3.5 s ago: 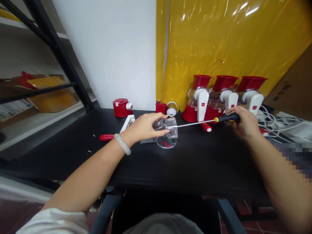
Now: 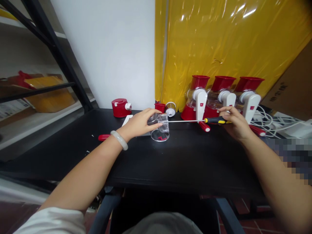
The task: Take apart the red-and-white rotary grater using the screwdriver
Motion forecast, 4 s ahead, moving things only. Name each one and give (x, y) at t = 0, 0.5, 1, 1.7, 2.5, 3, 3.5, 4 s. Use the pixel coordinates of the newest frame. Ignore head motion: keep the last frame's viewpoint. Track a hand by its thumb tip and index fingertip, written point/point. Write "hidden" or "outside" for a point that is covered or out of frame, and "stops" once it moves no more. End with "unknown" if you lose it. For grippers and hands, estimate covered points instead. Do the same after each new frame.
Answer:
right hand: (221, 116)/(220, 111) (220, 111)/(215, 118) (217, 118)/(218, 112) (226, 108)/(216, 117) (237, 105)/(217, 115) (223, 116)/(223, 108) (222, 115)/(222, 108) (221, 112)/(220, 110)

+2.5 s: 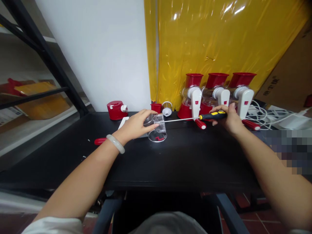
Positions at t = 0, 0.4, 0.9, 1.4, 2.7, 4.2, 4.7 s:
left hand: (159, 125)/(157, 115) (159, 125)/(158, 115) (159, 125)/(157, 115) (159, 125)/(158, 115) (160, 131)/(151, 128) stops
right hand: (230, 101)/(212, 113) (218, 113)/(217, 105) (216, 112)/(217, 105) (216, 109)/(214, 107) (214, 110)/(213, 111) (216, 106)/(212, 111) (221, 104)/(213, 110)

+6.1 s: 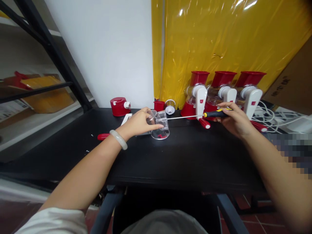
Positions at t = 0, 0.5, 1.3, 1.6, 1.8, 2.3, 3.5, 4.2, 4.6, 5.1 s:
black-and-yellow screwdriver: (203, 115) (202, 115) (201, 115) (201, 115) (201, 115) (202, 115) (209, 117) (209, 116) (208, 116) (203, 116)
left hand: (163, 127)/(151, 126) (161, 125)/(150, 123) (160, 125)/(150, 122) (160, 125)/(150, 121) (160, 125)/(151, 121) (161, 125)/(152, 121) (166, 131)/(158, 126) (165, 131)/(155, 127) (164, 132)/(152, 129) (161, 131)/(150, 127)
right hand: (220, 110)/(219, 106) (221, 107)/(218, 107) (219, 108)/(216, 109) (220, 108)/(216, 109) (219, 108)/(216, 109) (221, 107)/(218, 109) (231, 110)/(227, 106) (226, 104)/(225, 105) (235, 99)/(223, 106) (221, 106)/(218, 108)

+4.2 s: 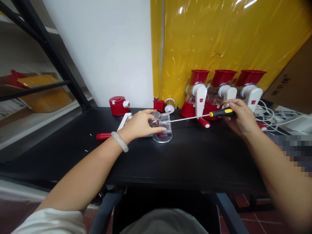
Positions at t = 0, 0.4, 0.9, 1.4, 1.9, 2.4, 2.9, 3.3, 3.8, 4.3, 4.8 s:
black-and-yellow screwdriver: (209, 115) (208, 115) (203, 115) (204, 116) (206, 115) stops
left hand: (165, 130)/(155, 127) (164, 132)/(152, 128) (161, 130)/(150, 126) (162, 130)/(152, 126) (163, 130)/(152, 126) (163, 126)/(153, 124) (163, 125)/(153, 126) (163, 124)/(153, 126) (163, 126)/(154, 125) stops
right hand: (226, 103)/(226, 104) (236, 99)/(224, 105) (221, 106)/(219, 108) (223, 103)/(216, 108) (231, 102)/(223, 106) (226, 108)/(224, 104) (225, 108)/(227, 103) (238, 98)/(222, 107) (229, 108)/(225, 104) (226, 111)/(226, 103) (224, 108)/(225, 104)

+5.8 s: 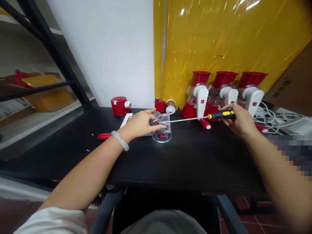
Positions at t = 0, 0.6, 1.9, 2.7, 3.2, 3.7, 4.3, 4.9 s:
black-and-yellow screwdriver: (208, 117) (207, 117) hidden (206, 115) (206, 116) (203, 116) (199, 116) (202, 114)
left hand: (165, 128)/(154, 126) (164, 127)/(154, 126) (165, 127)/(155, 126) (164, 127)/(154, 126) (164, 127)/(154, 126) (164, 127)/(151, 127) (164, 127)/(148, 129) (163, 127)/(148, 128)

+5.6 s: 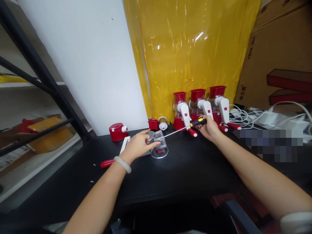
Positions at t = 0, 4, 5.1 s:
clear plastic grater housing: (157, 144) (134, 125) (134, 127)
small clear plastic bracket: (163, 140) (169, 144) (170, 143)
left hand: (159, 143)/(147, 147) (138, 130)/(126, 115) (170, 145)/(169, 138)

